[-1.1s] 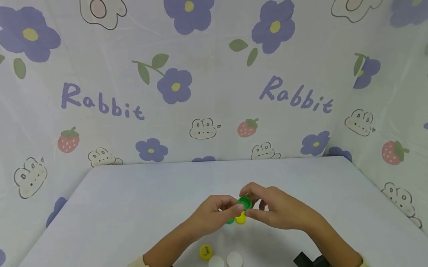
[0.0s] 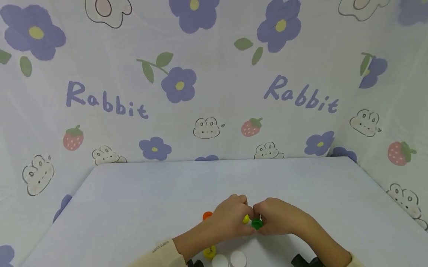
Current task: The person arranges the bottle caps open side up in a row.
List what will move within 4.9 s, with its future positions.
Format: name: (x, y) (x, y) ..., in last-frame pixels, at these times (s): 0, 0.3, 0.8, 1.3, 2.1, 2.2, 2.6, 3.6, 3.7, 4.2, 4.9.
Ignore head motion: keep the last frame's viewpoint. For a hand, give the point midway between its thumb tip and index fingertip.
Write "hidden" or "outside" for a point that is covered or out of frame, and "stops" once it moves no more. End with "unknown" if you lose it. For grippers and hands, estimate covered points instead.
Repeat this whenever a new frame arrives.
green bottle cap: (257, 223) (257, 221) (255, 216) stops
white bottle cap: (238, 259) (238, 259) (238, 259) (238, 259) (238, 259) (238, 259) (238, 258) (238, 257) (238, 257) (239, 244) (234, 238)
left hand: (254, 218) (255, 216) (251, 210) (250, 210) (236, 248) (236, 250) (234, 252) (235, 251) (236, 250) (236, 237) (234, 231)
right hand: (258, 219) (259, 217) (256, 212) (254, 212) (254, 245) (249, 249) (243, 252) (240, 252) (240, 252) (243, 237) (239, 232)

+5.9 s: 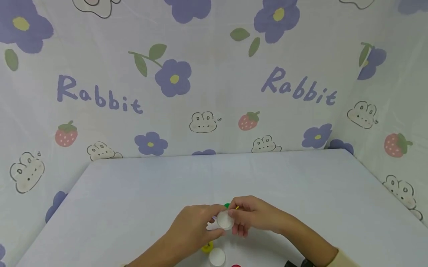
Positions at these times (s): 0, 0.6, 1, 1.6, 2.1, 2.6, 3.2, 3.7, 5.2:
white bottle cap: (225, 220) (215, 228) (213, 228) (210, 229) (206, 225) (207, 223) (207, 223) (207, 223) hidden
white bottle cap: (217, 257) (217, 257) (217, 257) (217, 257) (217, 257) (217, 257) (217, 257) (218, 256) (218, 219)
left hand: (228, 214) (218, 222) (214, 225) (210, 226) (205, 225) (209, 232) (218, 248) (218, 250) (219, 215)
right hand: (231, 209) (227, 219) (224, 221) (223, 224) (220, 224) (225, 231) (227, 247) (227, 247) (225, 214)

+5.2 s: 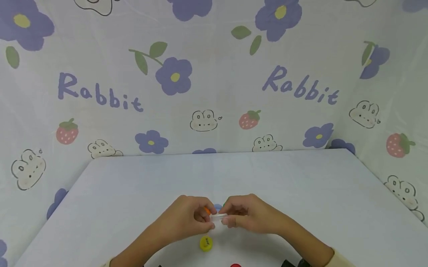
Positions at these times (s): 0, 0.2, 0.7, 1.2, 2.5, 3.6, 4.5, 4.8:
left hand: (219, 214) (220, 208) (223, 204) (222, 216) (220, 218) (212, 233) (208, 238) (210, 235)
right hand: (225, 213) (227, 207) (228, 202) (224, 217) (228, 217) (222, 232) (218, 240) (217, 235)

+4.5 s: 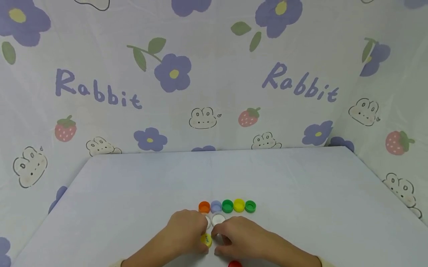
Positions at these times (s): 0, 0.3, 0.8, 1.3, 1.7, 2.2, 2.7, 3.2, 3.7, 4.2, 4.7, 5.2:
yellow bottle cap with printed top: (207, 240) (208, 239) (209, 233) (211, 231) (211, 231) (214, 217) (218, 210) (226, 222) (234, 230) (232, 220) stops
left hand: (207, 235) (209, 232) (210, 230) (213, 225) (211, 226) (217, 213) (223, 204) (228, 217) (235, 228) (232, 216) (230, 213) (232, 217)
right hand: (217, 237) (216, 233) (214, 228) (214, 225) (216, 225) (218, 212) (222, 201) (231, 217) (239, 223) (237, 215) (237, 213) (238, 220)

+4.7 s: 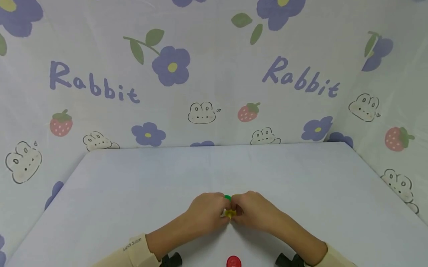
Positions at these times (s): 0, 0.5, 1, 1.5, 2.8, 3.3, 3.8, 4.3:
red bottle cap: (233, 262) (233, 262) (233, 262) (230, 261) (229, 235) (229, 216) (231, 214) (244, 227)
left hand: (229, 209) (231, 213) (230, 252) (228, 252) (229, 232) (230, 214) (233, 210) (243, 223)
right hand: (236, 209) (237, 216) (236, 254) unknown

